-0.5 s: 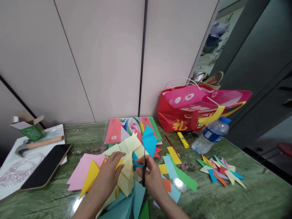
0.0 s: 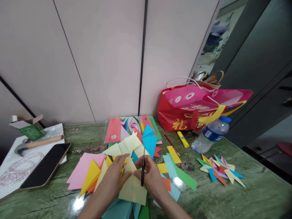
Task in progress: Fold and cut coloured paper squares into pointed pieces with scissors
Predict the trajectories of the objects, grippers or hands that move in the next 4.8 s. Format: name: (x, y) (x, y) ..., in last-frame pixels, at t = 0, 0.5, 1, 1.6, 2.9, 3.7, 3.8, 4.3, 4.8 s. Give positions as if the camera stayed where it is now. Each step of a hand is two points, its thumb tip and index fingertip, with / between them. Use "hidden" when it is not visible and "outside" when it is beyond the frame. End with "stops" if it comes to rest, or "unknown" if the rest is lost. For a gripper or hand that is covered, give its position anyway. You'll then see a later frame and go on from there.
black-handled scissors: (143, 168) (147, 166) (149, 164) (148, 166) (137, 181) stops
pale yellow creased paper sheet: (133, 186) (131, 171) (133, 167) (132, 165) (125, 154) (124, 156) stops
left hand: (127, 170)/(131, 155) (119, 162)/(118, 167) (131, 170)/(135, 153) (129, 168)/(134, 166) (123, 165)/(124, 153) (122, 169)/(125, 153) stops
right hand: (135, 174)/(140, 163) (137, 168)/(142, 160) (137, 165)/(144, 155) (136, 166)/(142, 157) (125, 198)/(126, 178) (125, 202)/(126, 179) (124, 202)/(126, 180) (126, 197)/(127, 181) (125, 190)/(128, 183)

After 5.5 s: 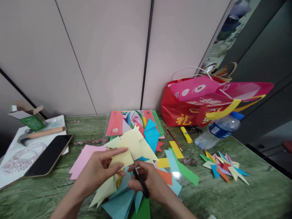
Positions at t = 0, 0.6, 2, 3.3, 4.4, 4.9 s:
black-handled scissors: (139, 176) (139, 176) (138, 180) (141, 184) stops
pale yellow creased paper sheet: (124, 156) (125, 157) (123, 167) (123, 172) (123, 177) (124, 179)
left hand: (127, 164)/(129, 149) (127, 167)/(131, 152) (127, 157)/(122, 172) (125, 153)/(121, 170) (129, 157)/(122, 174) (129, 156)/(120, 172)
right hand: (126, 190)/(129, 174) (127, 191)/(129, 173) (125, 197)/(126, 177) (125, 196)/(125, 177) (125, 198)/(122, 174) (126, 194)/(126, 181)

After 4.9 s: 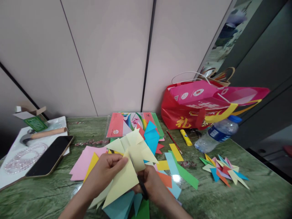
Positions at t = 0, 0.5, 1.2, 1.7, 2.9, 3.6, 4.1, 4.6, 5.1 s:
black-handled scissors: (142, 186) (142, 187) (143, 191) (143, 191) (144, 191) (160, 156) (149, 163) (157, 150) (161, 147)
pale yellow creased paper sheet: (124, 179) (125, 180) (125, 182) (126, 184) (129, 186) (123, 180) (123, 184) (112, 183) (109, 184)
pale yellow paper offcut strip: hidden hidden hidden hidden (139, 166) (144, 172) stops
left hand: (129, 157)/(120, 173) (130, 159)/(120, 175) (127, 155)/(118, 171) (129, 157)/(119, 172) (132, 160)/(119, 173) (129, 157)/(127, 167) (127, 156)/(129, 159) (114, 158)/(122, 153) (117, 160)/(125, 156)
right hand: (126, 194)/(126, 181) (126, 194)/(125, 170) (126, 196)/(125, 174) (124, 191)/(123, 179) (127, 185)/(126, 174) (154, 149)/(156, 148) (139, 160)/(141, 157) (156, 153)/(155, 146) (158, 146)/(159, 143)

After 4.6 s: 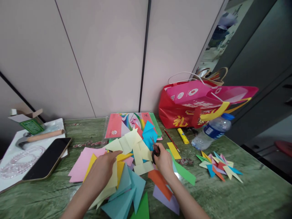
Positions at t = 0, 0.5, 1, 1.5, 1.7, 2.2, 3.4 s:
black-handled scissors: (156, 150) (159, 146) (149, 160) (152, 159) (157, 152) (136, 181) (138, 178)
bright blue folded paper: (150, 134) (149, 134) (129, 149) (124, 150) (118, 141) (122, 141) (123, 142)
left hand: (113, 158)/(121, 153) (116, 160)/(124, 156) (121, 147)/(118, 136) (123, 152)/(122, 157) (118, 146)/(114, 153) (125, 150)/(122, 157) (129, 152)/(124, 163)
right hand: (154, 152)/(153, 146) (156, 145)/(157, 142) (140, 161)/(144, 158) (144, 160)/(147, 154) (147, 150)/(151, 149) (124, 202)/(127, 179) (127, 196)/(129, 178)

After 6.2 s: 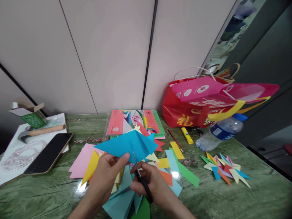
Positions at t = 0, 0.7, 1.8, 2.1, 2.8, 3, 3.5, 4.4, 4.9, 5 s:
bright blue folded paper: hidden (129, 147) (128, 149) (128, 149) (130, 152) (131, 152) (130, 152) (127, 152) (130, 156) (130, 156)
right hand: (128, 192)/(132, 175) (129, 195)/(134, 173) (127, 197)/(132, 178) (126, 194)/(132, 179) (127, 198)/(131, 180) (128, 197)/(134, 181) (127, 196)/(132, 182) (125, 195)/(132, 179) (131, 193)/(130, 180) (130, 192)/(130, 180)

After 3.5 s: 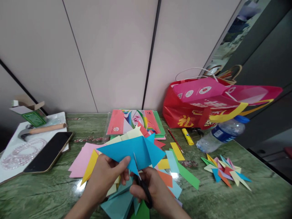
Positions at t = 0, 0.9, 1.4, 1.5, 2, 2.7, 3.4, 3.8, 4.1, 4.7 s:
black-handled scissors: (141, 181) (140, 182) (143, 184) (143, 184) (144, 184) (144, 182) (144, 183) (143, 181) (142, 184) (145, 187)
bright blue folded paper: (130, 153) (128, 152) (130, 156) (131, 156) (130, 157) (130, 157) (130, 158) (130, 158) (128, 161) (128, 165)
left hand: (133, 157)/(128, 175) (129, 153)/(124, 173) (133, 156)/(129, 179) (134, 157)/(129, 180) (133, 157)/(127, 180) (134, 158)/(128, 181) (134, 157)/(129, 180) (131, 152)/(128, 170) (131, 154)/(130, 152) (136, 157)/(133, 153)
right hand: (127, 197)/(132, 182) (125, 196)/(132, 179) (132, 194)/(130, 181) (131, 193)/(130, 181) (130, 192)/(130, 183) (130, 190)/(129, 184) (128, 189)/(130, 185) (128, 193)/(130, 182) (127, 196)/(126, 191) (133, 175)/(127, 178)

